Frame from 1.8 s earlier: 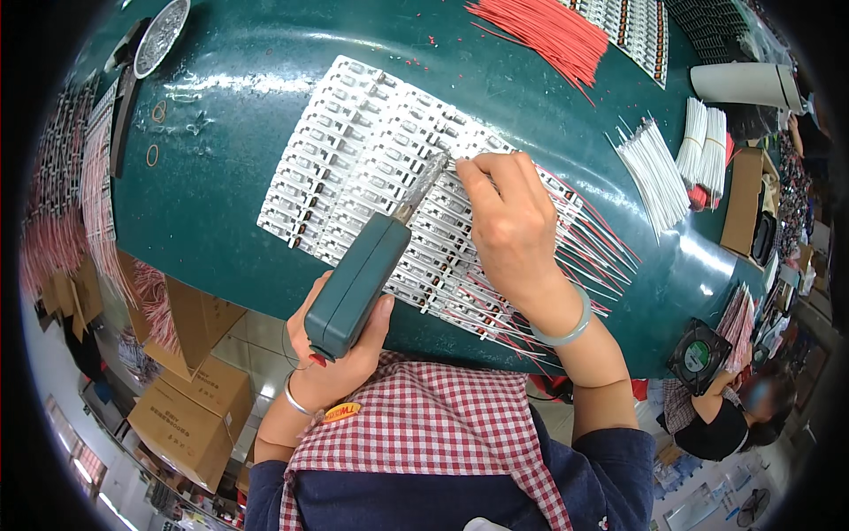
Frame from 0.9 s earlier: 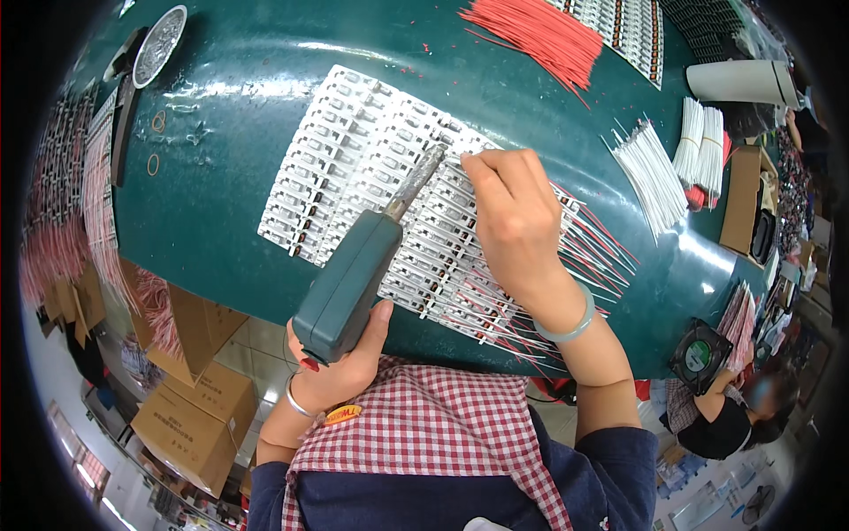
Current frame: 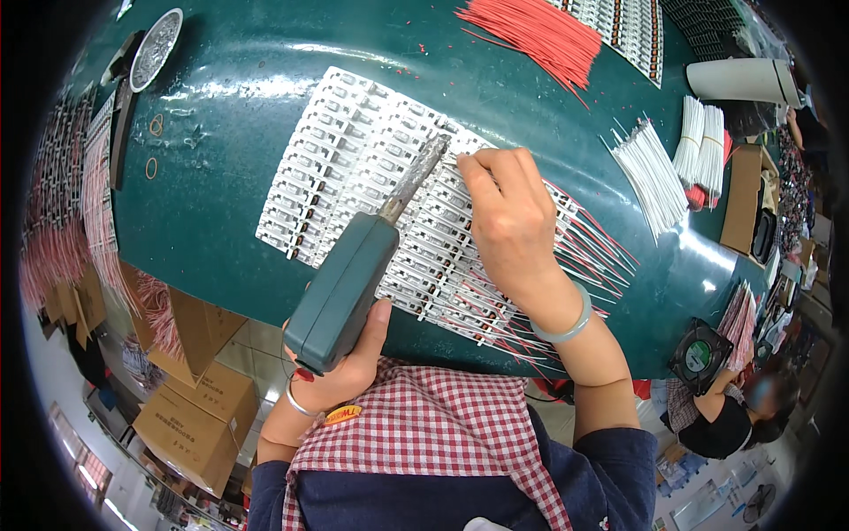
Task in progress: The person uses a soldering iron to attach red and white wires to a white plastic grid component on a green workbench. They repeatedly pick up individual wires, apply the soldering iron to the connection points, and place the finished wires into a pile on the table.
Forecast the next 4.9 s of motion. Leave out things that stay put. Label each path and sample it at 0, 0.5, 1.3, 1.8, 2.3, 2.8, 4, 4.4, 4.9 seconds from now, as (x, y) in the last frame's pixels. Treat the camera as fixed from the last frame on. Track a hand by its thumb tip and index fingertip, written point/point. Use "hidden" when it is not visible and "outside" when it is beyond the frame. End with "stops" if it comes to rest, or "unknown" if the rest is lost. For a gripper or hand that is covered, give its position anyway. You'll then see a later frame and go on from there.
dark green soldering gun: (352, 272) (360, 261) (370, 253) (335, 260) (302, 262) (279, 265) (350, 236) (377, 233) (381, 234)
small bunch of red wires: hidden hidden hidden hidden hidden (507, 16) (472, 136) stops
left hand: (383, 312)/(373, 299) (390, 301)/(382, 288) (394, 297)/(383, 282) (378, 302)/(356, 264) (363, 299)/(332, 259) (337, 297)/(305, 258) (381, 278)/(364, 245) (402, 273)/(387, 252) (400, 270)/(387, 252)
right hand: (477, 189)/(469, 159) (486, 178)/(479, 150) (482, 172)/(477, 150) (508, 165)/(502, 148) (583, 83)/(580, 67) (511, 20)/(511, 22) (500, 158)/(488, 136) (494, 165)/(486, 138) (491, 165)/(485, 137)

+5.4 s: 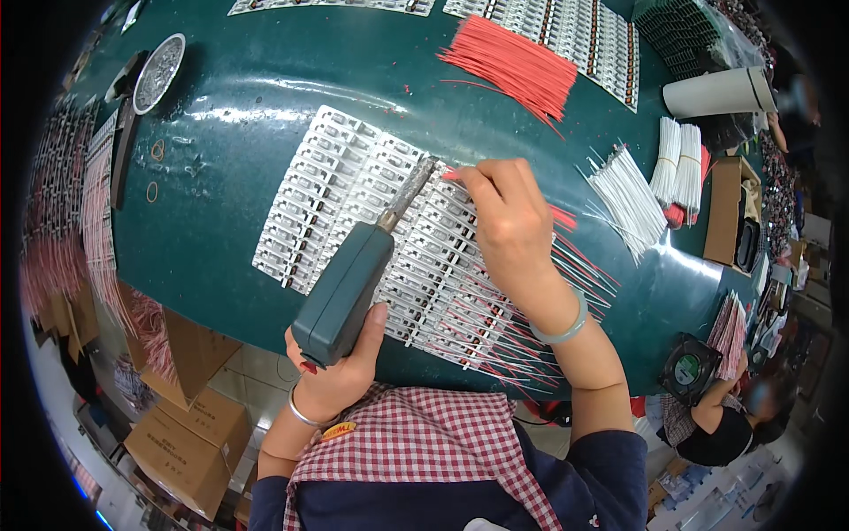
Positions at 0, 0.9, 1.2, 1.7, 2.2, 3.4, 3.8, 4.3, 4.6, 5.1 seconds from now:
dark green soldering gun: (352, 277) (366, 284) (352, 290) (349, 299) (360, 295) (354, 307) (346, 311) (355, 307) (355, 306) (343, 312)
small bunch of red wires: (452, 175) (442, 186) (441, 187) (436, 198) (436, 197) (431, 209) stops
left hand: (381, 313)/(369, 300) (380, 314)/(371, 300) (375, 322)/(361, 305) (370, 331)/(359, 315) (376, 327)/(364, 314) (371, 338)/(359, 319) (369, 340)/(358, 327) (371, 338)/(360, 321) (371, 335)/(360, 321) (368, 344)/(361, 334)
right hand: (477, 199)/(471, 173) (464, 211)/(457, 184) (464, 212)/(458, 185) (461, 221)/(454, 196) (460, 222)/(452, 197) (452, 231)/(447, 206) (453, 230)/(446, 206) stops

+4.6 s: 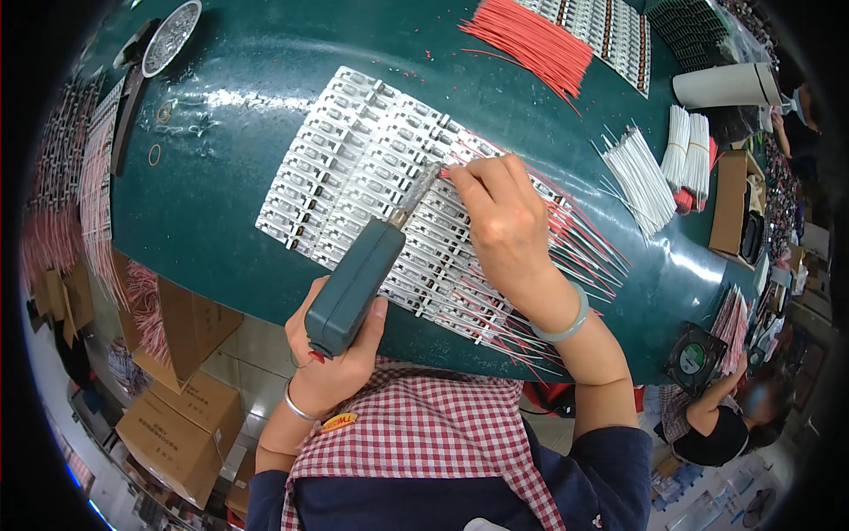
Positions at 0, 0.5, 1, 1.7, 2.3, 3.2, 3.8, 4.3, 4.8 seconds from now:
dark green soldering gun: (363, 272) (350, 280) (349, 287) (348, 287) (340, 297) (339, 301) (341, 307) (346, 306) (331, 315)
small bunch of red wires: (446, 173) (444, 172) (440, 185) (440, 182) (434, 193) (435, 193) (428, 204) stops
left hand: (379, 304)/(369, 288) (375, 315)/(368, 304) (372, 324)/(363, 309) (371, 319)/(363, 306) (364, 327)/(355, 314) (364, 329)/(355, 317) (362, 337)/(353, 322) (364, 337)/(353, 323) (357, 344)/(347, 332)
right hand: (471, 196)/(460, 171) (469, 192)/(462, 170) (461, 205)/(456, 187) (462, 203)/(457, 185) (463, 217)/(452, 194) (456, 217)/(448, 194) (452, 228)/(446, 207) stops

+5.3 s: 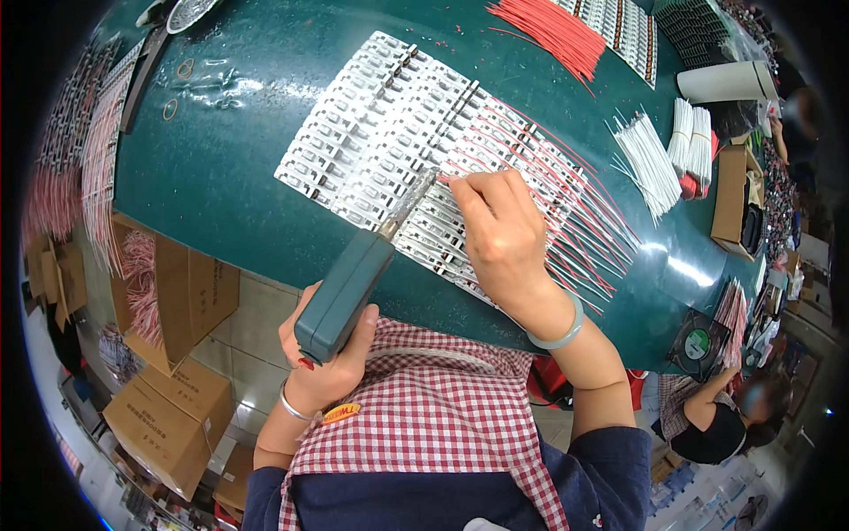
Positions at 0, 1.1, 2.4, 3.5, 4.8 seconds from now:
dark green soldering gun: (352, 281) (336, 291) (335, 298) (244, 314) (240, 292)
left hand: (369, 314)/(361, 297) (361, 322)/(351, 304) (357, 329)/(348, 308) (283, 330)/(247, 298) (286, 312)/(257, 281)
right hand: (465, 204)/(459, 181) (470, 204)/(458, 182) (459, 219)/(454, 196) (458, 223)/(449, 202) (545, 57)/(536, 55)

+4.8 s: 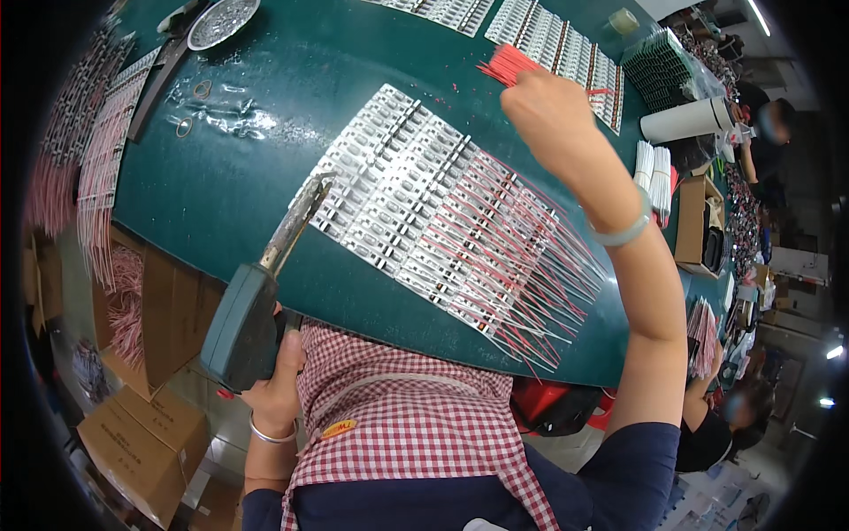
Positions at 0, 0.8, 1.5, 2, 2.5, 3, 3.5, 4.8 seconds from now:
dark green soldering gun: (247, 313) (314, 335) (341, 335) (322, 345) (331, 346) (321, 351) (318, 356) (328, 353)
small bunch of red wires: (504, 76) (423, 253) (420, 252) (419, 251) (415, 258) (417, 258) (408, 267) (408, 268)
left hand: (290, 335)/(263, 304) (341, 366)/(331, 347) (354, 361)/(344, 342) (342, 370)/(333, 349) (346, 371)/(335, 351) (342, 373)/(332, 353) stops
right hand: (526, 113)/(518, 111) (445, 268)/(435, 253) (444, 268)/(430, 249) (437, 268)/(433, 248) (433, 274)/(429, 258) (431, 276)/(427, 258) (428, 286)/(422, 267) (427, 283)/(420, 265)

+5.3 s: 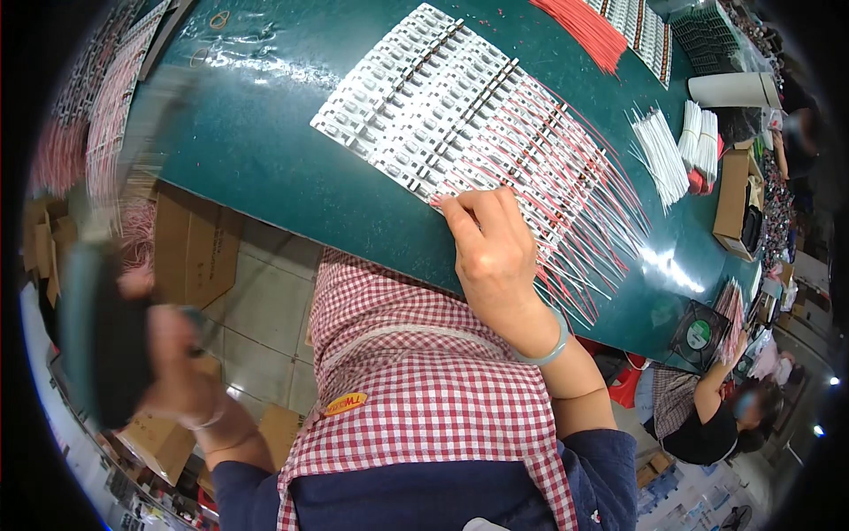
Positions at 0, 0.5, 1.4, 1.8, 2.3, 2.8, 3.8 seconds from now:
dark green soldering gun: (101, 312) (173, 224) (373, 101) (377, 100) (362, 105) (366, 111) (348, 132)
small bunch of red wires: (438, 202) (451, 202) (476, 55) (476, 55) (475, 55) (470, 60) (467, 65)
right hand: (460, 220)/(457, 199) (481, 219)/(471, 188) (494, 74)/(486, 55) (495, 77)/(487, 56) (496, 77)/(487, 54) (489, 80)/(481, 60) (485, 85)/(479, 65)

